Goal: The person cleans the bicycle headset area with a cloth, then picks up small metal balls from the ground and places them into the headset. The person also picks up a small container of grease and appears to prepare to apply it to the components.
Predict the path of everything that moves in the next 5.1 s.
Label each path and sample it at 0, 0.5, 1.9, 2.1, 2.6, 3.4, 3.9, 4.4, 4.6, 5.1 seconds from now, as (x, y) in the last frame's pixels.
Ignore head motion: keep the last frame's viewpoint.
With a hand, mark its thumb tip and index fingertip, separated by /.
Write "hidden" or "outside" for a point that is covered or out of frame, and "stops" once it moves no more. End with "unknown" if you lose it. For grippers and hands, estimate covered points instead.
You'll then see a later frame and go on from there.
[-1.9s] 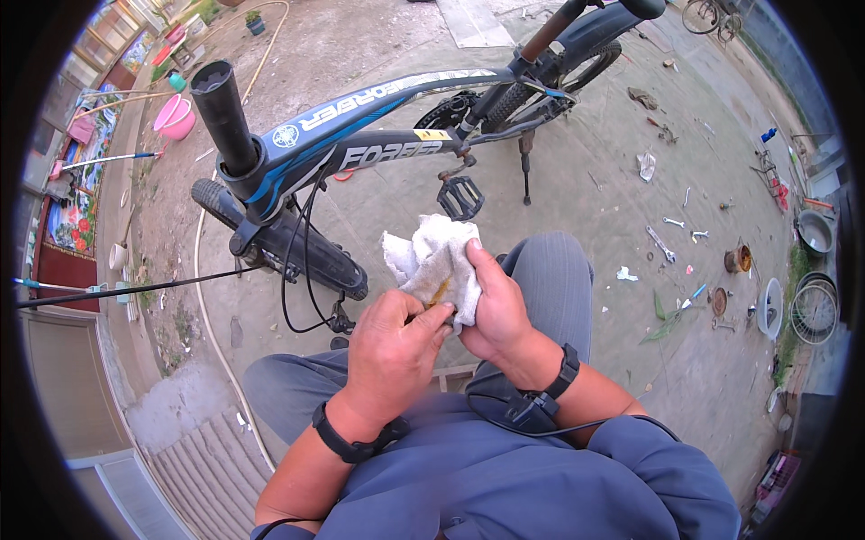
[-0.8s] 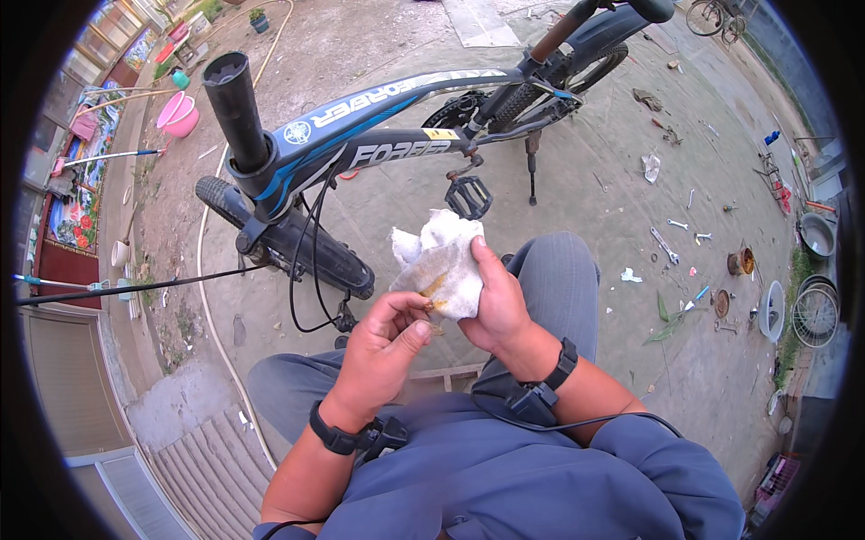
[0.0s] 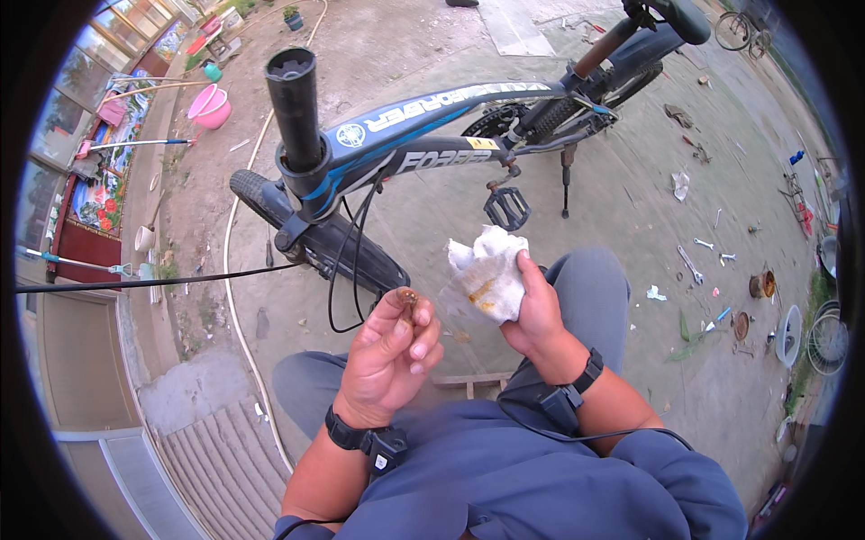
white grease-stained cloth: (488, 271) (495, 270) (349, 117) (338, 114) (337, 110) (330, 93) stops
small greasy bearing ball: (408, 296) (269, 204) (240, 180) (246, 185) (259, 190) (276, 181) hidden hidden hidden hidden
left hand: (400, 325)/(411, 292) (284, 252)/(262, 200) (277, 209)/(236, 178) (282, 212)/(237, 184) (295, 219)/(248, 187) (294, 215)/(259, 172) (303, 223)/(300, 167) (294, 223)/(302, 173) (302, 222)/(309, 169) (292, 227)/(298, 181)
right hand: (520, 250)/(485, 240) (528, 238)/(490, 231) (316, 119)/(299, 113) (318, 119)/(285, 119) (320, 106)/(284, 115) (301, 74)/(282, 100) (305, 84)/(280, 100) stops

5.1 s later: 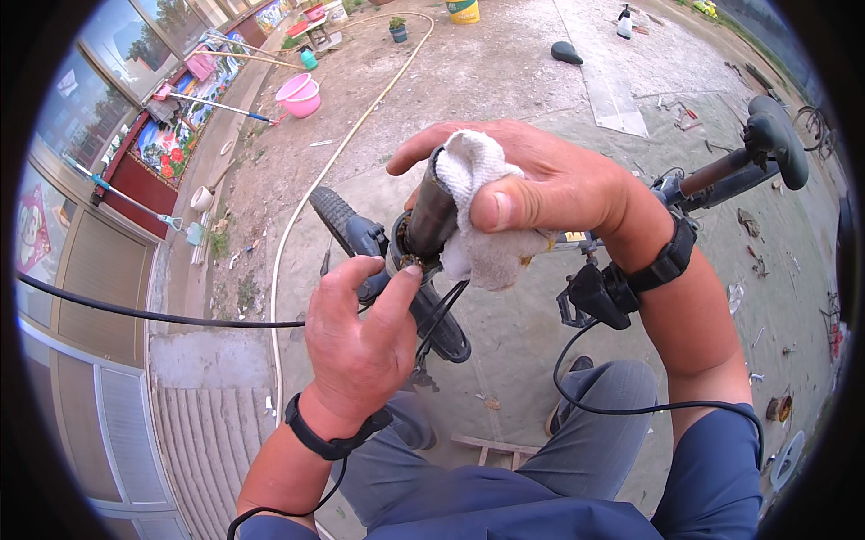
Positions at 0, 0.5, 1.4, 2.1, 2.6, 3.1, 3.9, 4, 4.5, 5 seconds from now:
white grease-stained cloth: (478, 212) (481, 214) (488, 228) (487, 226) (487, 227) (487, 229) stops
left hand: (383, 299)/(407, 266) (411, 305)/(436, 264) (374, 308)/(393, 277) (387, 290)/(407, 256) (398, 296)/(423, 265) (392, 302)/(414, 269) (378, 282)/(399, 257) (371, 285)/(393, 259) (400, 304)/(425, 274) (369, 287)/(392, 252)
right hand: (477, 226)/(405, 171) (475, 233)/(406, 172) (480, 247)/(409, 172) (484, 239)/(408, 167) unknown

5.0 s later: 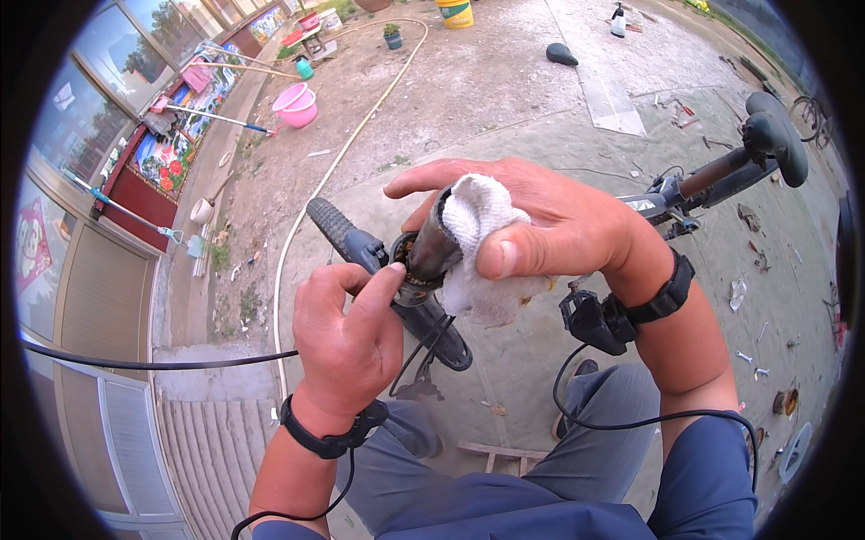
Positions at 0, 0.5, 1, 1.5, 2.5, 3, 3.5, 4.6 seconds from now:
white grease-stained cloth: (481, 250) (482, 251) (483, 251) (526, 244) (530, 392) (575, 377) (486, 440) (520, 380)
left hand: (370, 302)/(392, 269) (391, 320)/(412, 285) (424, 338)/(450, 305) (416, 366)/(423, 327) (553, 442)/(545, 416) (503, 448)/(509, 410) (488, 427)/(501, 413) (472, 417)/(477, 400)
right hand: (482, 271)/(407, 197) (482, 273)/(402, 190) (484, 268)/(403, 191) (572, 220)/(460, 174) (574, 319)/(535, 357) (628, 306)/(588, 332) (493, 431)/(474, 402) (523, 384)/(529, 357)

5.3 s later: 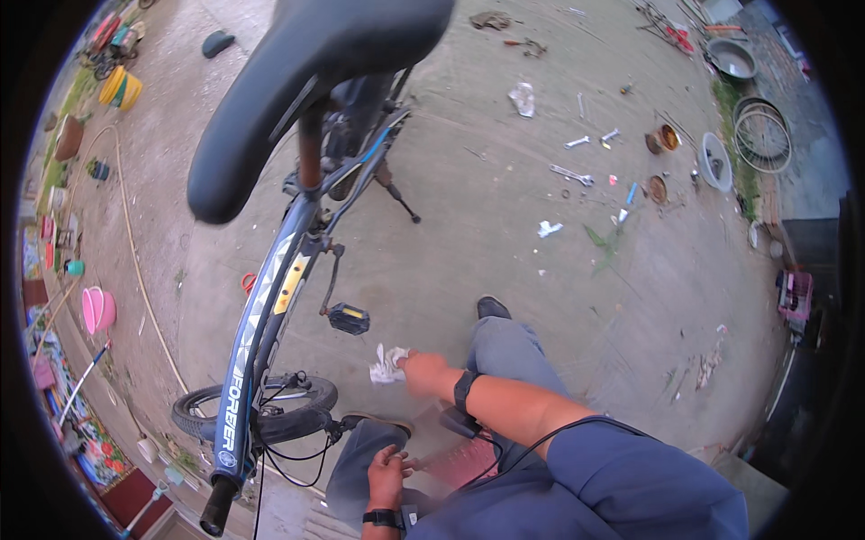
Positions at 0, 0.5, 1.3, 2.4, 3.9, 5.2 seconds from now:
white grease-stained cloth: (388, 364) (400, 337) stops
green leafy sprig: (604, 246) (604, 246) (604, 246) (604, 246) (599, 260) (651, 262)
left hand: (399, 456)/(395, 446) (422, 450)/(418, 435) (600, 298)/(578, 290) (644, 183)/(629, 185) (626, 262)/(619, 261) (627, 259)/(620, 257)
right hand: (412, 381)/(404, 367) (559, 334)/(558, 318) (656, 367)/(648, 367) (709, 261)/(698, 269) (603, 256)/(605, 261) (602, 241)/(610, 241)

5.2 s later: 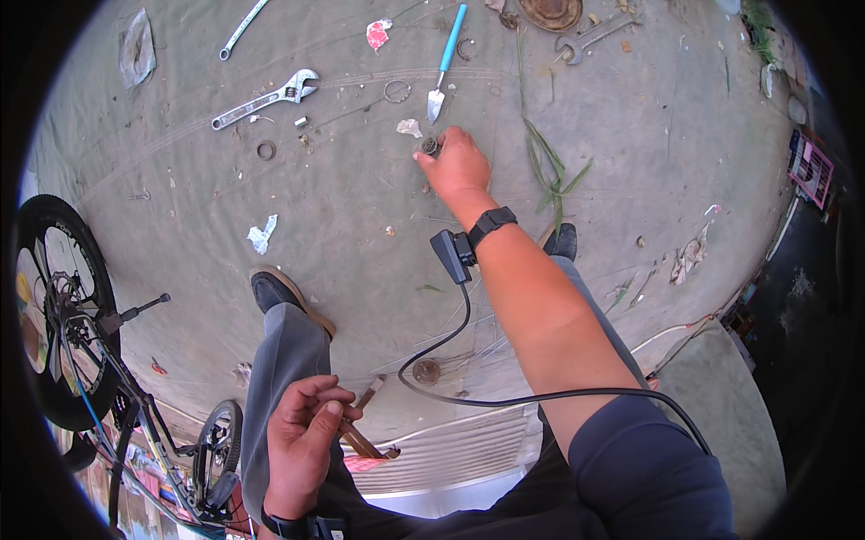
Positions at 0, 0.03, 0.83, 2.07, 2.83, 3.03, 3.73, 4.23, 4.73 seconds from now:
bunch of small metal balls: (430, 146) (430, 146) (430, 146) (427, 145) (423, 148) (430, 154) (605, 270) (699, 421) (464, 205)
left hand: (334, 404)/(333, 379) (334, 404)/(333, 378) (335, 403)/(331, 377) (331, 406)/(326, 377) (328, 407)/(323, 378) (328, 406)/(322, 378) (342, 402)/(338, 376) (364, 395)/(362, 373) (352, 410)/(347, 385)
right hand: (419, 158)/(444, 145) (419, 157)/(444, 145) (437, 160)/(449, 148) (422, 152)/(430, 147) (421, 154)/(428, 149) (421, 156)/(427, 154) (602, 192)/(567, 201) (691, 261)/(657, 257) (452, 178)/(455, 171)

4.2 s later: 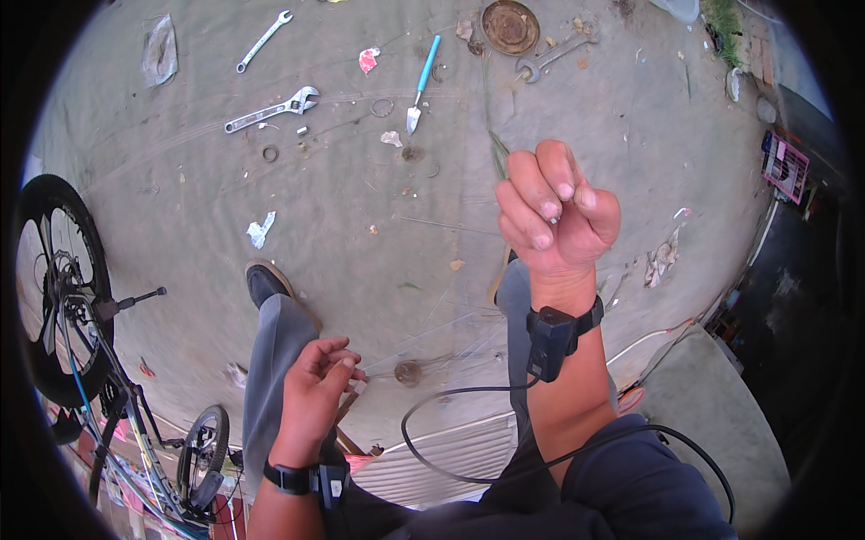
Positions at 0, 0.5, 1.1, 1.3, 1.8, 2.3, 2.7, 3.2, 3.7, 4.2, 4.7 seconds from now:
bunch of small metal balls: (556, 216) (438, 179) (414, 157) (414, 157) (431, 163) (432, 166) (437, 160) (429, 152) (427, 152) (437, 180) (420, 178)
left hand: (348, 360)/(347, 343) (336, 372)/(333, 352) (320, 373)/(315, 348) stops
right hand: (591, 191)/(571, 198) (427, 181)/(429, 176) (408, 163)/(415, 159) (409, 162)/(415, 158) (423, 157)/(422, 157) (424, 147)/(426, 157) (423, 153)/(428, 154) (420, 153)/(427, 151) (423, 155)/(431, 153) (426, 184)/(429, 181) (414, 181)/(419, 177)

